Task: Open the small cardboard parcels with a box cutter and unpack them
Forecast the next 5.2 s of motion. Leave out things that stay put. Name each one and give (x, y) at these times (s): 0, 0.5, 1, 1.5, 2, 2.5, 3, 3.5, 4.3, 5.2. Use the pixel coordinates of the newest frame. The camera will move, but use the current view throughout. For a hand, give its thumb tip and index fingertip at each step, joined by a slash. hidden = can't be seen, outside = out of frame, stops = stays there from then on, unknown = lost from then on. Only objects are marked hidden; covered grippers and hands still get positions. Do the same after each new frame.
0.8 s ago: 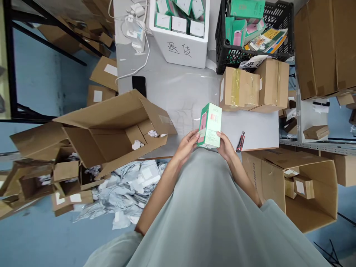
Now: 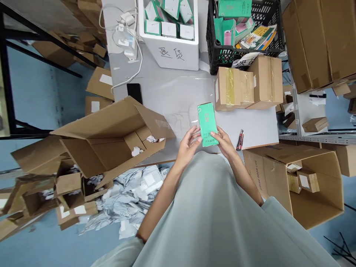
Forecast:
green and pink product box: (207, 125) (211, 123) (216, 119) (222, 83) (234, 40) stops
open cardboard box with crumpled paper: (114, 138) (114, 138) (114, 138) (114, 138) (114, 138) (114, 138) (114, 138) (87, 156) (45, 177) (45, 177)
left hand: (201, 138)/(197, 125) (213, 137)/(206, 125) (225, 122)/(217, 114) (241, 82)/(232, 75) (247, 64)/(239, 63) (206, 134)/(203, 134) (127, 177)/(129, 174) (40, 191)/(61, 177) outside/(4, 237) (177, 142)/(175, 141)
right hand: (210, 133)/(208, 126) (222, 128)/(217, 124) (234, 118)/(229, 115) (250, 81)/(243, 75) (261, 57)/(253, 59) (220, 127)/(215, 128) (184, 133)/(185, 133) (134, 148)/(142, 145) outside/(33, 212) (224, 153)/(226, 149)

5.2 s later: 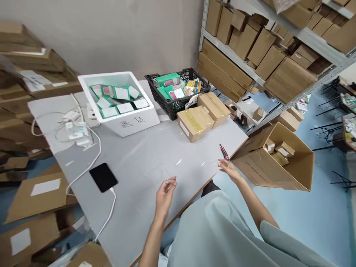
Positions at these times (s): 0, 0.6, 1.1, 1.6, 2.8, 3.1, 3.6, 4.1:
long cardboard parcel with clear tape: (214, 108) (213, 105) (212, 107) (221, 114) (198, 158) (192, 161) (175, 166) (172, 161)
left hand: (176, 181)/(173, 184) (210, 143)/(206, 149) (217, 117)/(212, 118) (222, 124)/(215, 121) (179, 170)/(172, 169) (180, 179)/(173, 177) (165, 186)/(153, 184) (156, 176)/(157, 179)
right hand: (217, 163)/(217, 161) (212, 115)/(223, 110) (215, 114)/(219, 110) (229, 121)/(231, 121) (211, 142)/(212, 141) (206, 150)/(207, 151) (193, 157)/(193, 149) (190, 151)/(190, 151)

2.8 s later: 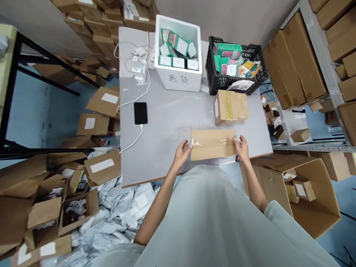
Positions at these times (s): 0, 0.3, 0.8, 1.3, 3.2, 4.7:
long cardboard parcel with clear tape: (214, 144) (205, 144) (189, 140) (190, 135) (194, 145) (200, 144)
left hand: (193, 145)/(188, 139) (190, 153)/(185, 147) (176, 151)/(168, 142) (173, 138)/(173, 140) (161, 150)/(175, 149) (172, 158)/(177, 155)
right hand: (234, 138)/(235, 137) (225, 142)/(225, 143) (211, 142)/(214, 134) (211, 135)/(210, 134) (220, 144)/(213, 143) (216, 155)/(215, 147)

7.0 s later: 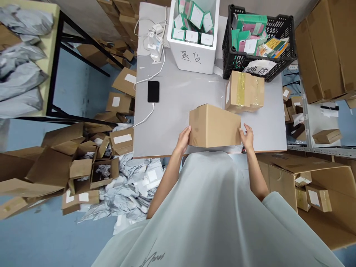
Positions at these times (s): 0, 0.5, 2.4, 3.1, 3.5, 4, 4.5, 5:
long cardboard parcel with clear tape: (214, 126) (213, 127) (196, 126) (190, 127) (187, 127) (183, 126) stops
cardboard parcel with yellow tape: (245, 91) (245, 91) (245, 91) (245, 91) (245, 91) (245, 91) (244, 92) (256, 93)
left hand: (190, 126)/(194, 128) (199, 130)/(195, 122) (170, 129)/(174, 131) (167, 123)/(165, 120) (167, 121)/(162, 110) (210, 111)/(212, 103) (232, 101)/(227, 98) (245, 102)/(243, 101)
right hand: (238, 126)/(239, 123) (230, 128)/(227, 117) (224, 129)/(216, 128) (210, 125)/(212, 123) (221, 130)/(223, 130) (245, 120)/(242, 120) (257, 103)/(258, 104) (268, 104)/(267, 104)

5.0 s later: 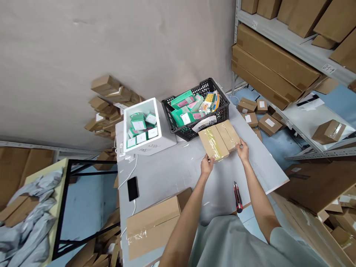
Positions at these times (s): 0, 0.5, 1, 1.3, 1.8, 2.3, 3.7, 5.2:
long cardboard parcel with clear tape: (157, 222) (157, 222) (170, 214) (176, 211) (181, 216) (176, 221) (176, 220) (172, 227)
red and black box cutter: (238, 197) (238, 197) (228, 197) (200, 202) (193, 213) (147, 248) (164, 241) (198, 222)
left hand: (213, 157)/(212, 155) (211, 179)/(208, 170) (131, 238)/(133, 228) (138, 241)/(144, 226) (151, 248)/(146, 230) (144, 256)/(148, 229) (145, 252)/(148, 228) (131, 260)/(135, 239)
right hand: (237, 144)/(238, 140) (236, 161)/(244, 158) (226, 196)/(230, 191) (198, 201)/(202, 191) (189, 218)/(197, 203) (151, 250)/(154, 236) (162, 248)/(166, 235) (194, 218)/(197, 212)

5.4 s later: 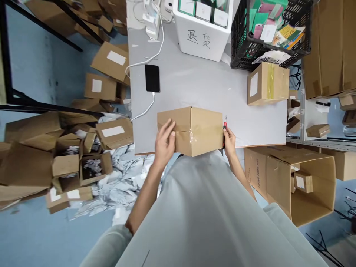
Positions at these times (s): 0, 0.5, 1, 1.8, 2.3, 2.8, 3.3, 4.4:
long cardboard parcel with clear tape: (190, 131) (210, 128) (209, 127) (214, 130) stops
red and black box cutter: (225, 128) (238, 124) (236, 126) (208, 144) (204, 145) (199, 144) (198, 146) (202, 157)
left hand: (173, 133)/(175, 122) (188, 131)/(189, 122) (188, 129)/(189, 120) (191, 121)/(191, 114) (193, 122)/(192, 114) (193, 124)/(193, 116) stops
right hand: (224, 129)/(222, 126) (235, 125)/(237, 118) (233, 129)/(237, 119) (206, 152)/(209, 136) (204, 152)/(203, 138) (203, 159)/(201, 142) (199, 160)/(198, 143) (206, 166)/(204, 149)

